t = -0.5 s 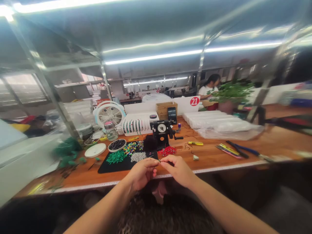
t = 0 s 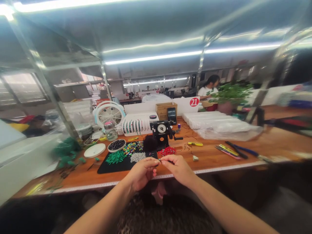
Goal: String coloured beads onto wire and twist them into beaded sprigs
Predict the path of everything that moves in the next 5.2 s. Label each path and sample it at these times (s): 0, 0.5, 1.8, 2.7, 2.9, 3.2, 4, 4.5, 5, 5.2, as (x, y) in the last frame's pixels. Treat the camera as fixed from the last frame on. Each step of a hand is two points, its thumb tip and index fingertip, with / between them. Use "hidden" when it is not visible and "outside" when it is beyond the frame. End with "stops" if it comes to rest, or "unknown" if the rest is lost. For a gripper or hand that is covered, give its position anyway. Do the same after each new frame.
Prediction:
thin dark beaded strand: (160, 161) (157, 160) (154, 165) (151, 157) (151, 163) (149, 161) (151, 166) (150, 158) (147, 161) (151, 159)
left hand: (160, 163)/(159, 163) (159, 162)/(160, 165) (153, 161)/(153, 162) (150, 160)/(150, 163) (149, 160)/(148, 164) (149, 163)/(151, 165) (150, 162)/(150, 165) (150, 163)/(152, 165) (149, 163)/(151, 165) (148, 165)/(154, 165)
right hand: (162, 161)/(159, 163) (161, 159)/(158, 164) (159, 168)/(156, 171) (156, 148)/(154, 150) (150, 166)/(151, 169) (152, 163)/(149, 168) (153, 166)/(152, 171) (152, 150)/(152, 153) (151, 161)/(148, 165) (151, 153)/(149, 157)

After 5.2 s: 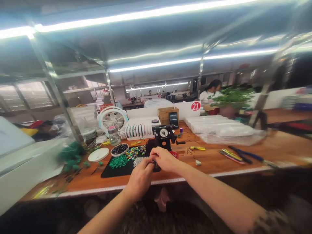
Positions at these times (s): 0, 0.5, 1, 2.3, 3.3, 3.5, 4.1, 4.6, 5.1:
thin dark beaded strand: (154, 162) (153, 168) (155, 161) (156, 162) (159, 162) (159, 161) (161, 162) (162, 166) (159, 166)
left hand: (151, 168)/(157, 169) (151, 164)/(151, 169) (150, 168)/(156, 168) (158, 162)/(156, 164) (158, 162)/(157, 161) (159, 160)/(157, 160) (162, 161)/(160, 161) (161, 167)/(162, 169) (158, 166)/(158, 169)
right hand: (154, 156)/(152, 160) (153, 170)/(155, 175) (154, 157)/(152, 160) (159, 162)/(157, 167) (161, 162)/(158, 166) (160, 163)/(158, 167) (162, 166)/(164, 170) (163, 164)/(164, 169) (162, 166)/(160, 171)

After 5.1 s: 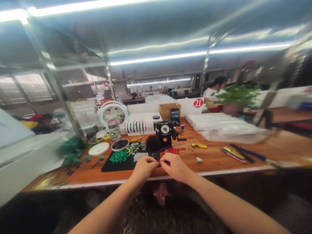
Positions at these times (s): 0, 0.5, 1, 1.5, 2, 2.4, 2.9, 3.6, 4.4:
left hand: (158, 163)/(158, 165) (159, 159)/(158, 161) (159, 154)/(157, 156) (161, 155)/(159, 157) (156, 159)/(156, 158) (154, 158)/(155, 160) (158, 161)/(159, 164) (156, 161)/(157, 160) (159, 162)/(159, 161)

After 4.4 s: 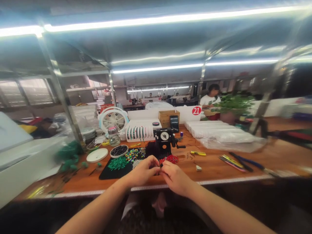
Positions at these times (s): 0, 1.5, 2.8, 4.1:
thin dark beaded strand: (161, 167) (155, 171) (157, 173) (157, 173)
left hand: (159, 170)/(160, 169) (157, 174)/(159, 178) (157, 171)/(158, 173) (157, 173)/(157, 177)
right hand: (163, 172)/(160, 178) (158, 173)/(157, 171) (160, 173)/(158, 176) (160, 175)/(161, 179)

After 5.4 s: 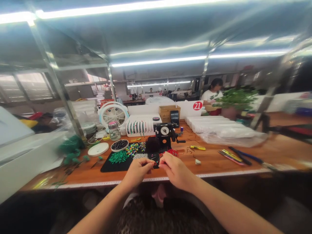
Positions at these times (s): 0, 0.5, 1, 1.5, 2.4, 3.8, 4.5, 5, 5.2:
thin dark beaded strand: (157, 163) (155, 158) (158, 158) (161, 166) (163, 164) hidden (156, 184) (153, 185) (151, 193)
left hand: (155, 163)/(156, 166) (153, 162)/(156, 166) (157, 160)/(157, 162) (161, 165)/(159, 166) (161, 158)/(163, 165) (167, 230)/outside (159, 189)/(158, 196) (156, 187)/(153, 196) (150, 183)/(146, 195)
right hand: (163, 163)/(162, 168) (155, 153)/(155, 156) (162, 151)/(160, 153) (166, 158)/(165, 164) (170, 154)/(171, 159) (164, 171)/(165, 179) (156, 174)/(158, 181) (153, 174)/(153, 182) (157, 182)/(153, 194)

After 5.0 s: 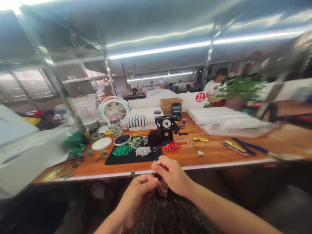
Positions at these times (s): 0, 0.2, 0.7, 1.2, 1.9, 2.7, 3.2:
thin dark beaded strand: (156, 177) (154, 183) (155, 188) (153, 189) (150, 185) (155, 177) (152, 177)
left hand: (159, 179)/(156, 186) (153, 175)/(150, 185) (156, 179)/(152, 189) (155, 180)/(153, 188) (149, 175)/(146, 182) (154, 170)/(151, 182) (141, 173)/(141, 174)
right hand: (155, 166)/(156, 173) (160, 174)/(156, 185) (161, 196)/(158, 194) (162, 191)/(156, 193) (158, 184)/(156, 192) (158, 176)/(158, 180) (167, 177)/(170, 184)

